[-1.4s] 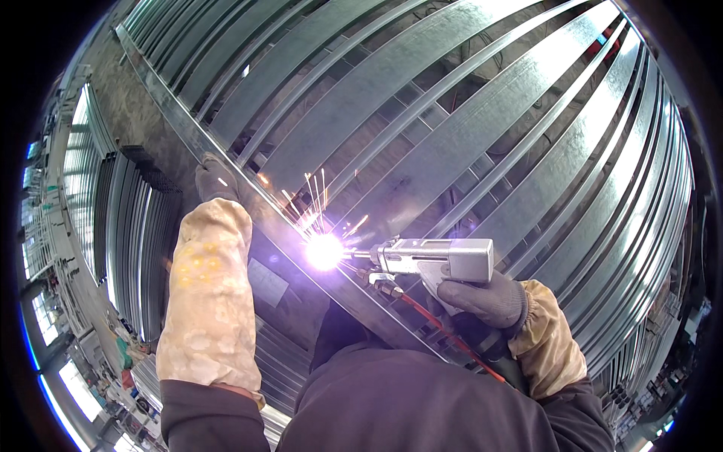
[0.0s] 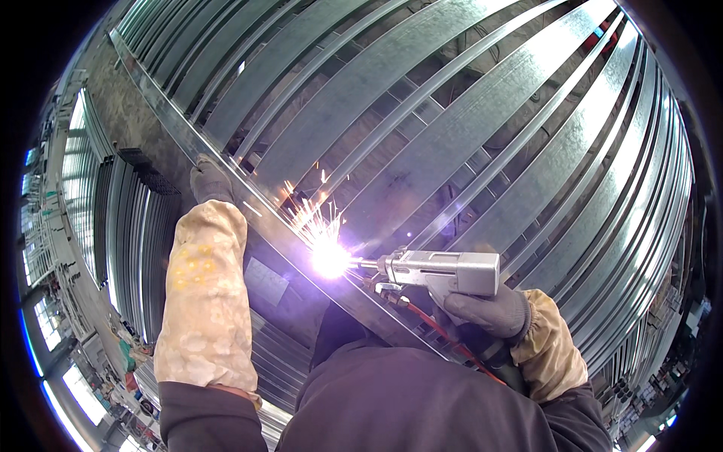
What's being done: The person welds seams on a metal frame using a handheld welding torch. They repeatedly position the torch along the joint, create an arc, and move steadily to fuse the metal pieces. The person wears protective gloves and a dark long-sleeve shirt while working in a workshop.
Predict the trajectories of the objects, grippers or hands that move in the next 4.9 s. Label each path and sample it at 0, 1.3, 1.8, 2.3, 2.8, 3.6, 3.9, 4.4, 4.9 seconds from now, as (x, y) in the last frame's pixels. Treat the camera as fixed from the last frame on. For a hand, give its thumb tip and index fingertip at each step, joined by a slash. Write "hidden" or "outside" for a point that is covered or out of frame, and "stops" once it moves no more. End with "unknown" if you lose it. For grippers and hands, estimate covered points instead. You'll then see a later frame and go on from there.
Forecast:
silver handheld welding torch with hose: (445, 273) (453, 284) (454, 294) (458, 295) (460, 298) (460, 305) (458, 306) (451, 317) (446, 340)
right hand: (452, 302)/(432, 283) (458, 313)/(440, 303) (459, 322)/(440, 308) (461, 325)/(444, 308) (462, 326)/(447, 308) (462, 334)/(445, 314) (457, 335)/(445, 323) (445, 351)/(435, 319) (433, 375)/(428, 332)

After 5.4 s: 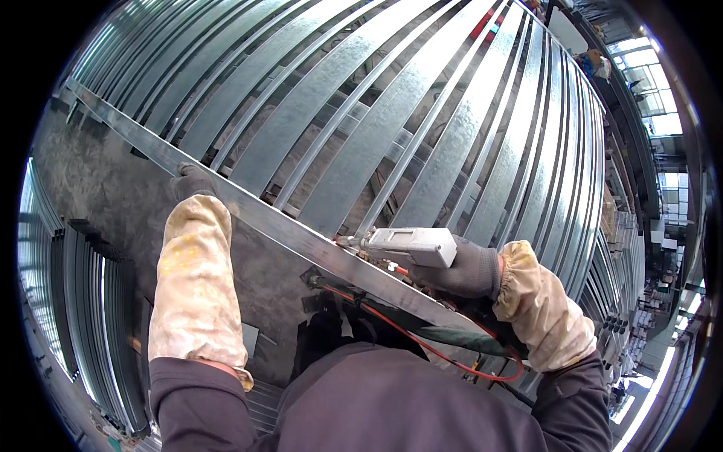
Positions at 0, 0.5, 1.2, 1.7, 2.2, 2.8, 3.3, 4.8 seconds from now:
silver handheld welding torch with hose: (416, 246) (504, 225) (617, 439) hidden hidden (486, 215) (446, 222) (447, 224)
left hand: (180, 163)/(182, 180) (178, 168)/(180, 184) (174, 152)/(171, 167) (248, 229)/(250, 229) (440, 320)/(434, 304) (509, 286)/(509, 274) (505, 279)/(496, 269) (505, 278)/(500, 268)
right hand: (416, 277)/(405, 258) (511, 251)/(497, 239) (619, 444)/(621, 424) (629, 416)/(629, 409) (648, 346)/(654, 338) (498, 234)/(480, 236) (459, 238)/(441, 238) (459, 241)/(440, 239)

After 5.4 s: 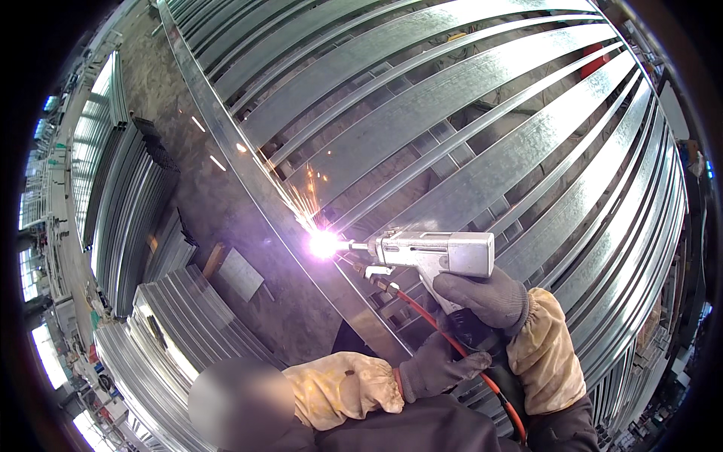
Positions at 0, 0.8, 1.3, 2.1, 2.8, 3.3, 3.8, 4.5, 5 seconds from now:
silver handheld welding torch with hose: (437, 255) (451, 275) (450, 275) (455, 282) (460, 287) (462, 291) (465, 295) (468, 301) (470, 304)
left hand: (485, 357)/(487, 342) (499, 368)/(490, 368) (495, 370)/(489, 368) (495, 376)/(492, 371) (498, 379)/(498, 362) (501, 378)/(496, 370) (502, 386)/(498, 382) (501, 390)/(496, 389) (504, 390)/(494, 393)
right hand: (440, 285)/(425, 277) (454, 304)/(438, 276) (453, 306)/(437, 276) (456, 313)/(441, 288) (461, 316)/(445, 296) (465, 319)/(449, 301) (467, 324)/(452, 307) (470, 330)/(454, 314) (473, 333)/(456, 318)

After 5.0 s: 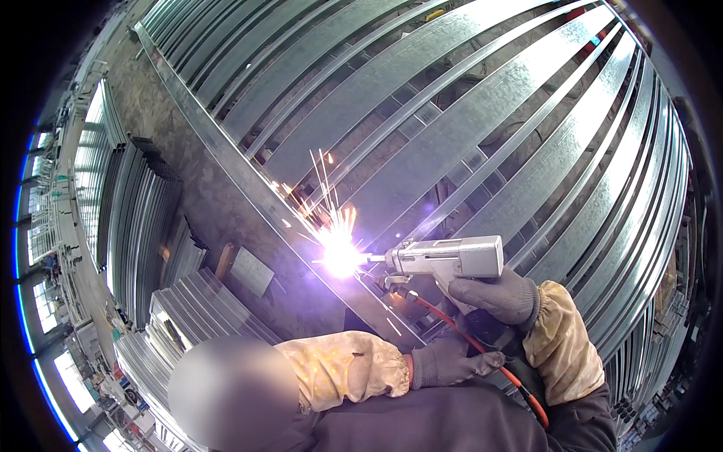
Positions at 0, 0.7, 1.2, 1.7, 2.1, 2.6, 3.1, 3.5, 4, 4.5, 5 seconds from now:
silver handheld welding torch with hose: (450, 260) (455, 268) (466, 282) (465, 282) (466, 283) (468, 287) (470, 291) (482, 300) (482, 305) (483, 307) (487, 310)
left hand: (502, 356)/(493, 361) (506, 362)/(493, 359) (510, 376)/(490, 379) (507, 374)/(485, 381) (508, 375)/(486, 384) (510, 378)/(494, 384) (509, 382)/(494, 385) (510, 387)/(486, 392) (515, 386)/(497, 387) (514, 389)/(494, 394) (517, 389)/(490, 399)
right hand: (453, 290)/(438, 277) (460, 299)/(443, 283) (472, 308)/(456, 303) (469, 311)/(457, 308) (471, 313)/(458, 306) (473, 316)/(457, 303) (475, 319)/(461, 312) (486, 328)/(468, 312) (487, 334)/(474, 326) (487, 335)/(473, 319) (490, 339)/(473, 322)

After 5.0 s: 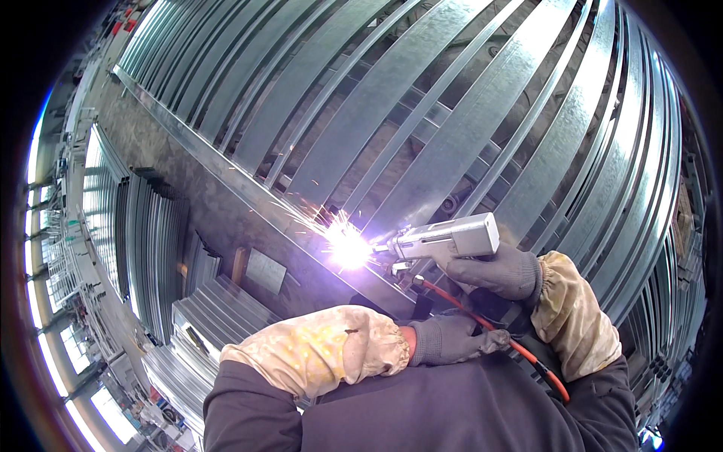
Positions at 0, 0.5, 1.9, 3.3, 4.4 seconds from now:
silver handheld welding torch with hose: (447, 241) (451, 243) (459, 251) (468, 259) (472, 267)
left hand: (508, 333)/(483, 351) (508, 335)/(483, 351) (514, 343)/(483, 357) (517, 351)/(487, 360) (516, 359)/(501, 349)
right hand: (453, 269)/(439, 258) (456, 275)/(444, 262) (464, 283)/(449, 268) (474, 293)/(461, 280) (476, 300)/(464, 288)

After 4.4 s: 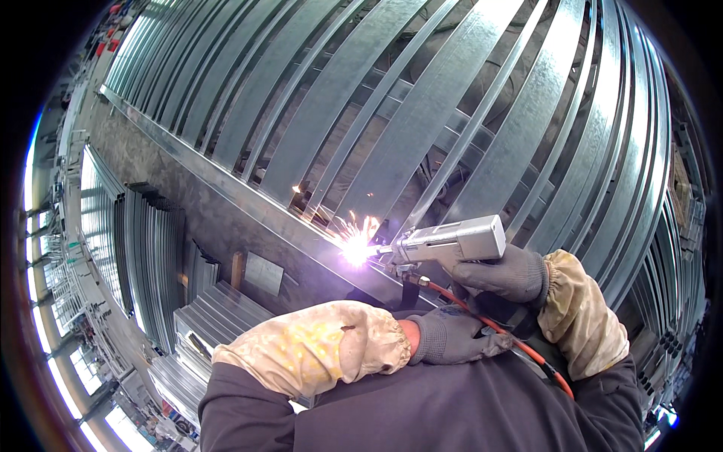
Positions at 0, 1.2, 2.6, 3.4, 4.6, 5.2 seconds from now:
silver handheld welding torch with hose: (453, 244) (455, 252) (597, 262) outside hidden hidden
left hand: (511, 344)/(497, 334) (506, 352)/(502, 338) (327, 331)/(340, 316) (359, 326)/(357, 308) (480, 356)/(478, 338) (519, 395)/(521, 384)
right hand: (459, 278)/(447, 268) (462, 287)/(449, 274) (611, 296)/(589, 277) outside unknown

